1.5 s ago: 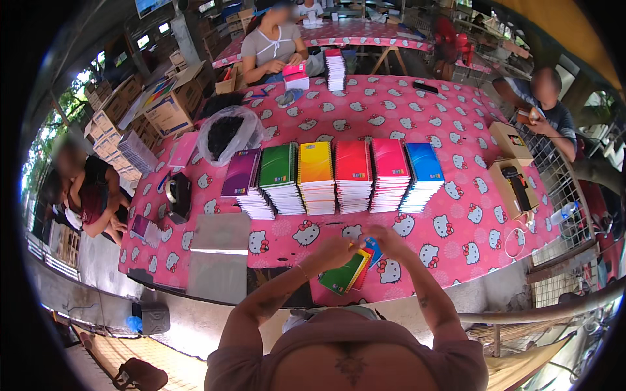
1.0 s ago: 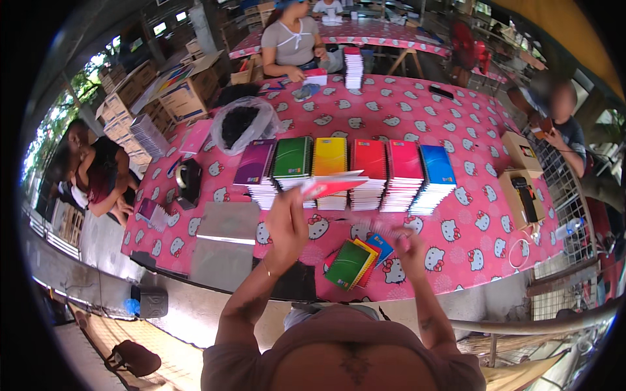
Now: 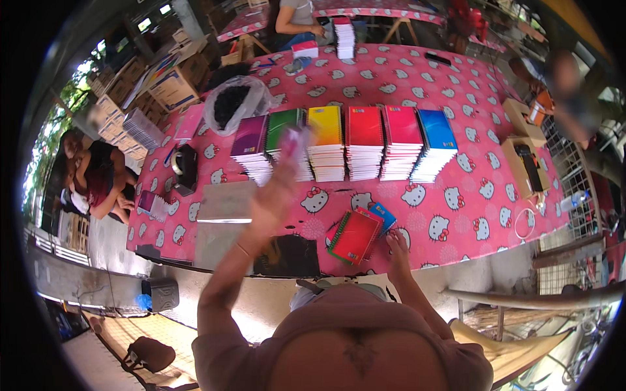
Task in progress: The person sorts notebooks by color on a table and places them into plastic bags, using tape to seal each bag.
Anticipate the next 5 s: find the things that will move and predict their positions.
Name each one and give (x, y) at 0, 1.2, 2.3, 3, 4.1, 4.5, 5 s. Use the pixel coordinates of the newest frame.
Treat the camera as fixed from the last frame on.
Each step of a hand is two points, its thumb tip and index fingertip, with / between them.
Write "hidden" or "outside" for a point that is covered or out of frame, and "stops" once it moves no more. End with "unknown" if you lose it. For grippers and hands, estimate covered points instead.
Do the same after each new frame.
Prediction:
bundle of assorted spiral notebooks: (360, 235) (225, 249) (226, 237) (225, 220) stops
left hand: (287, 192)/(295, 173) (230, 262)/(221, 237) (233, 252)/(222, 222) (220, 212)/(218, 221) (209, 256)/(210, 254) (210, 258)/(212, 255) (216, 263)/(216, 255)
right hand: (391, 237)/(393, 230) (244, 232)/(256, 213) (233, 253)/(238, 224) (244, 224)/(249, 217) (249, 259)/(249, 256) (241, 263)/(244, 255) (242, 265)/(241, 246)

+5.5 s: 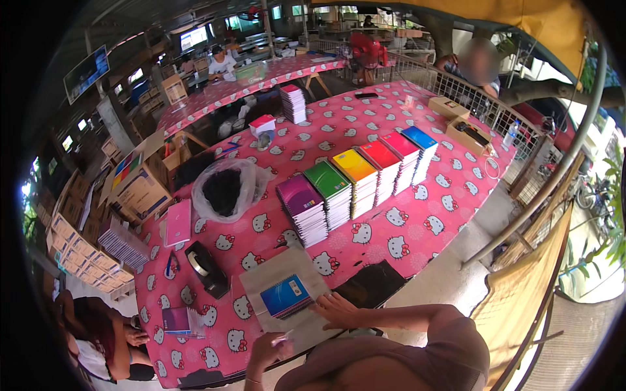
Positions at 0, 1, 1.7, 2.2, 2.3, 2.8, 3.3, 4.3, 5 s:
bundle of assorted spiral notebooks: (286, 296) (288, 295) (286, 294) (290, 296) (291, 294) (291, 293) (290, 297) (284, 298) (295, 306)
left hand: (283, 339)/(283, 334) (272, 271)/(271, 270) (279, 279)/(278, 275) (286, 298)/(286, 297) (285, 296)/(286, 292) (276, 305)/(268, 295) (215, 289)/(218, 289) (305, 310)/(299, 302) (209, 285)/(205, 286)
right hand: (324, 327)/(312, 307) (296, 324)/(282, 309) (295, 319)/(281, 307) (292, 321)/(284, 307) (295, 314)/(287, 298) (309, 306)/(298, 291) (307, 308)/(301, 296) (278, 289)/(278, 282) (295, 320)/(287, 309)

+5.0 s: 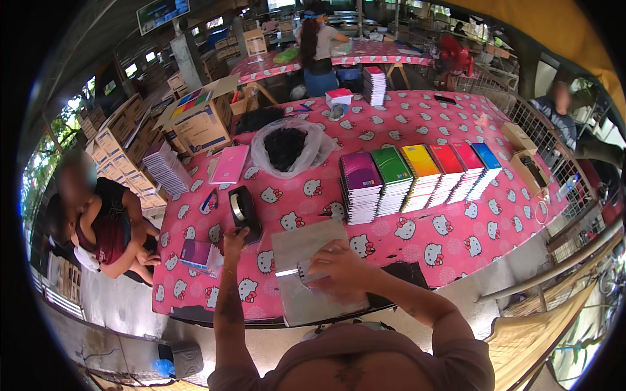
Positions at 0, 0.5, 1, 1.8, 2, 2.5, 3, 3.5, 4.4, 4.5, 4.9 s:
bundle of assorted spiral notebooks: (321, 274) (317, 275) (307, 279) (318, 275) (319, 273) (323, 274) (318, 274) (318, 281) (321, 272) stops
clear plastic wrapping sheet: (318, 274) (314, 275) (305, 279) (318, 275) (319, 273) (323, 274) (318, 274) (318, 281) (321, 272) stops
left hand: (243, 228)/(238, 228) (252, 248)/(251, 244) (296, 271)/(300, 264) (316, 258)/(302, 232) (310, 267)/(310, 252) (307, 261)/(308, 251) (309, 271)/(310, 252) (313, 272)/(312, 264) (246, 224)/(246, 227) (244, 224)/(243, 225) (270, 237)/(268, 237)
right hand: (317, 287)/(313, 274) (306, 284)/(309, 271) (304, 286)/(308, 267) (324, 272)/(317, 259) (319, 254)/(315, 246) (320, 262)/(318, 254) (321, 275)/(316, 258) (322, 273)/(318, 266) (323, 260)/(322, 252) (322, 260)/(321, 252) (326, 259)/(326, 249)

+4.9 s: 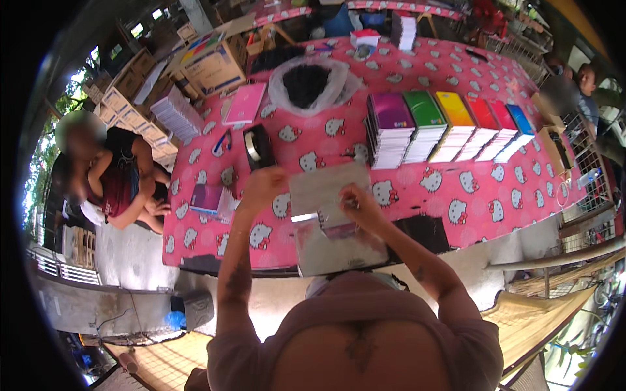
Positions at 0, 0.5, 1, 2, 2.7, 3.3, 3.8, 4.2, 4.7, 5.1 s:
bundle of assorted spiral notebooks: (337, 219) (332, 219) (349, 213) (354, 223) (344, 228) (351, 216) (353, 217) (344, 214) (345, 220) (344, 230)
clear plastic wrapping sheet: (337, 219) (331, 219) (349, 213) (354, 223) (344, 228) (351, 216) (353, 217) (344, 214) (345, 220) (344, 230)
left hand: (280, 182)/(278, 181) (325, 206)/(329, 201) (345, 222)/(329, 203) (249, 173)/(251, 173) (304, 203)/(308, 195) (322, 208)/(325, 201) (350, 204)/(355, 183) (342, 205)/(342, 191) (339, 212)/(342, 198) (346, 230)/(349, 216)
right hand: (341, 205)/(342, 195) (336, 207)/(338, 191) (352, 235)/(340, 233) (335, 228)/(339, 217) (334, 225)/(335, 208) (356, 224)/(363, 202) (352, 238)/(342, 218) (353, 206)/(350, 189) (353, 214)/(348, 193) (359, 228)/(351, 212)

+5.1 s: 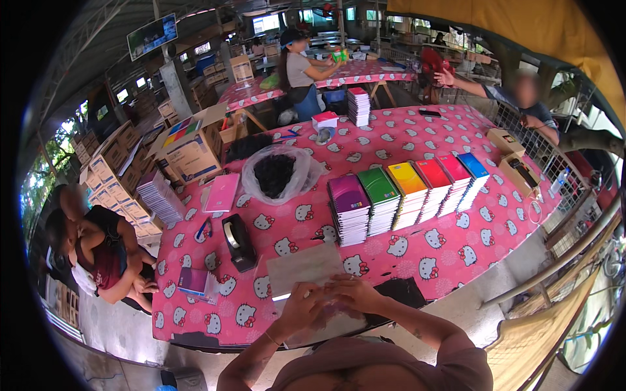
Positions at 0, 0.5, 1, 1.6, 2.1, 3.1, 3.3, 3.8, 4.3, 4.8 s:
bundle of assorted spiral notebooks: (323, 303) (327, 292) (324, 293) (329, 291) (327, 291) (327, 294) (324, 299) (235, 288) (190, 276) (193, 276)
clear plastic wrapping sheet: (323, 303) (327, 292) (324, 293) (329, 292) (327, 292) (326, 294) (323, 299) (235, 288) (193, 277) (195, 277)
left hand: (324, 303)/(326, 290) (326, 287)/(322, 277) (231, 253)/(228, 253) (231, 262)/(229, 265) (321, 280)/(321, 277) (332, 309)/(322, 289) (322, 306)/(312, 288) (226, 298)/(229, 299) (173, 278)/(172, 279) (170, 276)/(178, 271)
right hand: (336, 300)/(327, 287) (331, 289)/(328, 274) (325, 282)/(325, 277) (331, 281)/(324, 277) (332, 284)/(332, 270) (336, 304)/(337, 278) (331, 301)/(335, 277) (338, 291)/(335, 286) (301, 300)/(299, 294) (199, 274)/(204, 277)

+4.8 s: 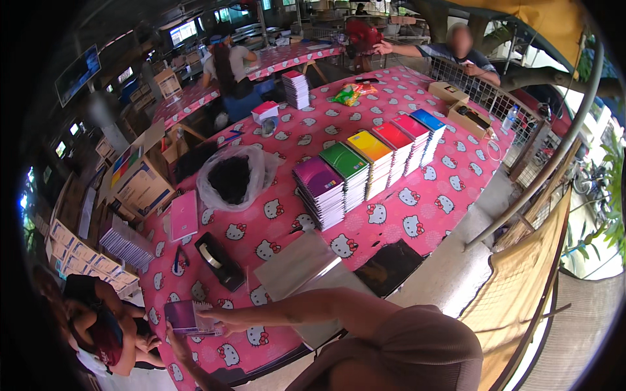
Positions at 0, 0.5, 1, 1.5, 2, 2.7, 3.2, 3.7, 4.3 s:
bundle of assorted spiral notebooks: (187, 316) (185, 322) (184, 324) (167, 304) stops
clear plastic wrapping sheet: (189, 316) (187, 322) (185, 323) (169, 304) (173, 301) stops
wrapped notebook pack with purple cover: (191, 327) (191, 332) (191, 332) (173, 313) (178, 310) stops
blue spiral notebook: (427, 120) (427, 120) (427, 120) (427, 120) (427, 120) (454, 142) (464, 173) stops
pink spiral notebook: (410, 127) (410, 127) (410, 127) (410, 127) (410, 127) (405, 123) (421, 215) (438, 205) (438, 205)
yellow spiral notebook: (370, 147) (370, 147) (370, 147) (370, 147) (370, 147) (370, 147) (370, 147) (396, 171) (420, 206)
green spiral notebook: (344, 160) (344, 160) (344, 160) (344, 160) (344, 160) (344, 160) (344, 160) (361, 161) (412, 211)
left hand: (165, 325)/(170, 316) (163, 333)/(166, 322) (186, 337)/(188, 332) (166, 313)/(167, 314) (249, 265)/(232, 255) (410, 142)/(410, 127) (415, 209)/(409, 210) (363, 184)/(360, 167) (397, 150)/(397, 137)
right hand: (194, 312)/(198, 313) (202, 324)/(202, 320) (247, 348)/(242, 341) (292, 318)/(286, 312) (396, 200)/(400, 180) (454, 155)/(453, 147) (407, 191)/(401, 188) (404, 195)/(398, 187) (431, 136)/(425, 122)

